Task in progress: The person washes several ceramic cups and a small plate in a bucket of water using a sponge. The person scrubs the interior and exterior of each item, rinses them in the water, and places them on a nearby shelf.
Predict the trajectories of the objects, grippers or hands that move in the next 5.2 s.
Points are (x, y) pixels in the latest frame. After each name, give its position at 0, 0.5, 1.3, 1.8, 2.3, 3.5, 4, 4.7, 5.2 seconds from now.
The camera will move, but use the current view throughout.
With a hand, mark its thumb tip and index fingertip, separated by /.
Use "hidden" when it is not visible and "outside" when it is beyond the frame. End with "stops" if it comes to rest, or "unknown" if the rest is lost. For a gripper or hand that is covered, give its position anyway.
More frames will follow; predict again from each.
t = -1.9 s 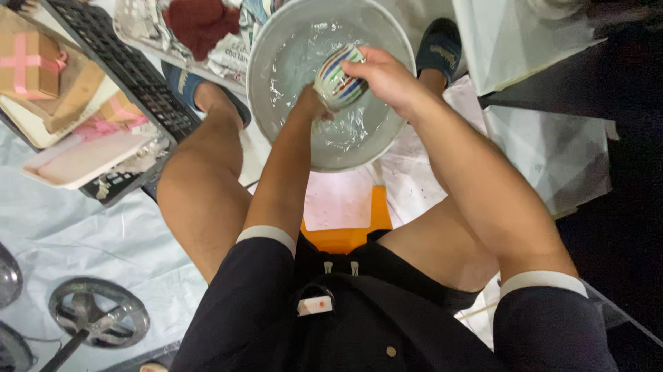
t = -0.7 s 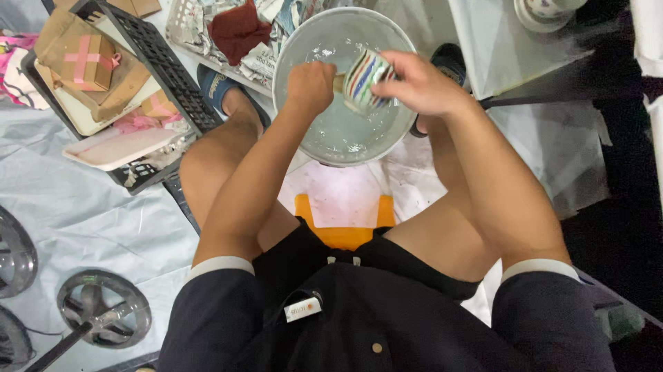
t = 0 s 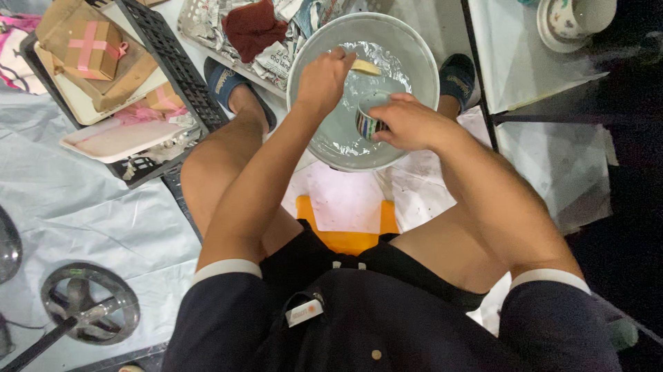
striped ceramic cup: (375, 116) (382, 106) (361, 96) (410, 93) (587, 180) hidden (625, 202) stops
pale yellow spoon: (359, 65) (355, 50) (352, 79) (411, 69) (624, 169) hidden hidden (648, 196) (648, 196)
white teacup with colorful pattern: (580, 14) (580, 14) (580, 14) (580, 14) (580, 14) (580, 14) (580, 14) outside (495, 8)
left hand: (336, 80)/(347, 73) (344, 62)/(341, 55) (360, 69)/(343, 64) (378, 39)/(364, 7) (424, 123)/(448, 79) (418, 121)/(430, 99) (415, 118)/(425, 97) (419, 117)/(428, 94) (406, 56)/(413, 53)
right hand: (376, 144)/(371, 130) (387, 136)/(382, 121) (368, 118)/(365, 111) (407, 122)/(408, 105) (544, 191)/(563, 179) (578, 178)/(618, 175) (522, 34)/(543, 10) (557, 5)/outside (461, 75)/(459, 55)

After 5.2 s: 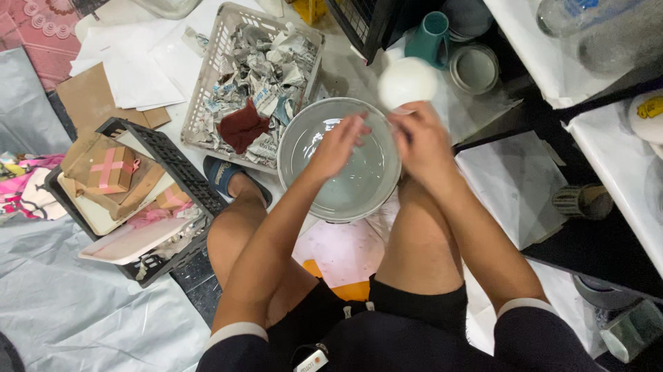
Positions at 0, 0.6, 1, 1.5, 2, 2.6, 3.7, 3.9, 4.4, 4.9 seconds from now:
white teacup with colorful pattern: (407, 85) (312, 152) (324, 164) (333, 168) (333, 171) (335, 172) (341, 174) (340, 171) (336, 165) (336, 150)
left hand: (355, 125)/(363, 121) (322, 160)/(307, 134) (334, 173)/(325, 159) (323, 167)/(329, 168) (321, 167)/(317, 163) (324, 168)/(324, 170) (326, 174)/(323, 169) (325, 176)/(323, 168) (324, 172)/(321, 156) (327, 158)/(324, 134)
right hand: (397, 132)/(391, 119) (348, 145)/(341, 136) (341, 154)/(334, 142) (346, 154)/(342, 138) (342, 163)/(333, 157) (345, 164)/(348, 164) (351, 167)/(345, 163) (351, 168)/(345, 161) (350, 164)/(344, 153) (342, 161)/(342, 134)

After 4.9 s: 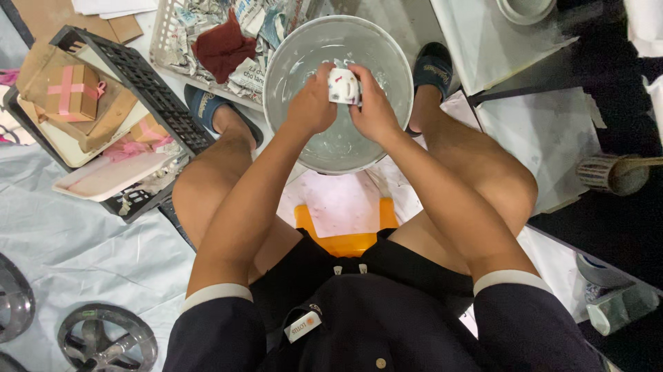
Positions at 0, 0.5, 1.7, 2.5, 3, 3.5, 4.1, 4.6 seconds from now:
white teacup with colorful pattern: (344, 87) (332, 73) (348, 101) (345, 102) (348, 109) (357, 98) (344, 117) (346, 121)
left hand: (333, 97)/(330, 66) (321, 74)/(314, 65) (333, 94)/(330, 83) (332, 94)/(326, 92) (327, 104)/(324, 95) (350, 102)/(347, 88) (329, 113)/(330, 106) (331, 117)/(330, 109)
right hand: (351, 102)/(352, 66) (348, 105)/(360, 56) (350, 88)/(372, 57) (354, 87)/(355, 82) (359, 100)/(354, 92) (371, 105)/(362, 89) (358, 110)/(351, 99) (357, 110)/(353, 104)

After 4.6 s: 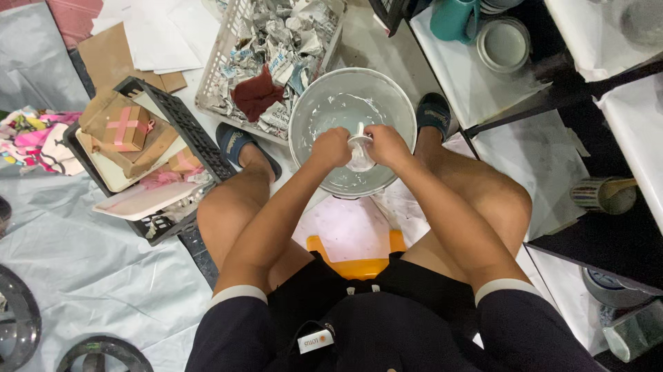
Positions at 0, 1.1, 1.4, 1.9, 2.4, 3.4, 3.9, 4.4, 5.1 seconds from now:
white teacup with colorful pattern: (359, 153) (355, 125) (352, 142) (359, 158) (362, 139) (365, 148) (363, 145) (368, 128) (343, 129)
left hand: (346, 150)/(345, 143) (352, 141)/(345, 113) (355, 159)/(338, 138) (349, 153)/(353, 149) (351, 129)/(351, 133) (358, 136)/(353, 132) (348, 141)/(350, 134) (357, 141)/(361, 113) (346, 145)/(332, 119)
right hand: (369, 143)/(366, 139) (371, 142)/(368, 104) (372, 145)/(368, 112) (376, 141)/(374, 118) (368, 144)/(372, 121) (377, 143)/(374, 135) (375, 142)/(370, 145) (377, 128)/(371, 112) (369, 152)/(364, 131)

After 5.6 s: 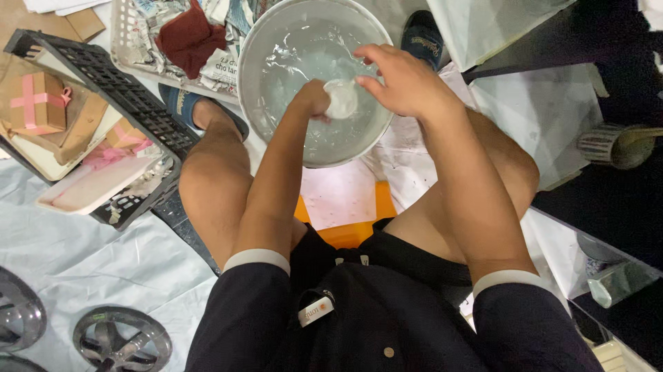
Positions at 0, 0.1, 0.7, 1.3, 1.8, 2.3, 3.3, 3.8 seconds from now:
white teacup with colorful pattern: (340, 99) (345, 84) (329, 86) (332, 95) (336, 65) (321, 66) (437, 70) (577, 101)
left hand: (324, 98)/(333, 101) (330, 84)/(338, 83) (318, 63)/(304, 69) (321, 83)/(314, 83) (324, 75)/(326, 22) (272, 96)/(279, 57) (359, 132)/(361, 116) (362, 134)/(366, 119)
right hand: (363, 79)/(361, 51) (361, 77)/(362, 47) (343, 73)/(345, 82) (348, 82)/(346, 84) (354, 69)/(352, 32) (348, 62)/(347, 13) (430, 69)/(419, 47) (557, 107)/(541, 101)

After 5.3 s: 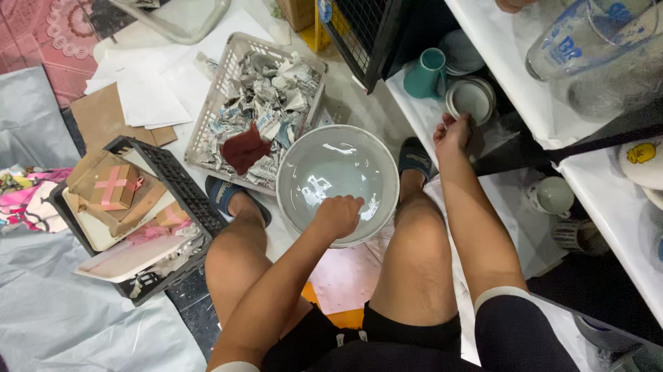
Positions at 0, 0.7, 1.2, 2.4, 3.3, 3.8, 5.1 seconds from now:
small white plate: (470, 101) (392, 160) (318, 179) (339, 190) (334, 188) (336, 192) (339, 219)
left hand: (355, 217)/(356, 208) (346, 178)/(350, 163) (314, 176)/(307, 174) (334, 182)/(333, 184) (327, 192)/(319, 178) (327, 184)/(327, 184) (344, 214)/(340, 207)
right hand: (467, 112)/(449, 117) (412, 173)/(406, 181) (362, 184)/(359, 172) (348, 181)/(350, 170) (339, 184)/(341, 174) (346, 174)/(341, 174) (355, 171)/(347, 167)

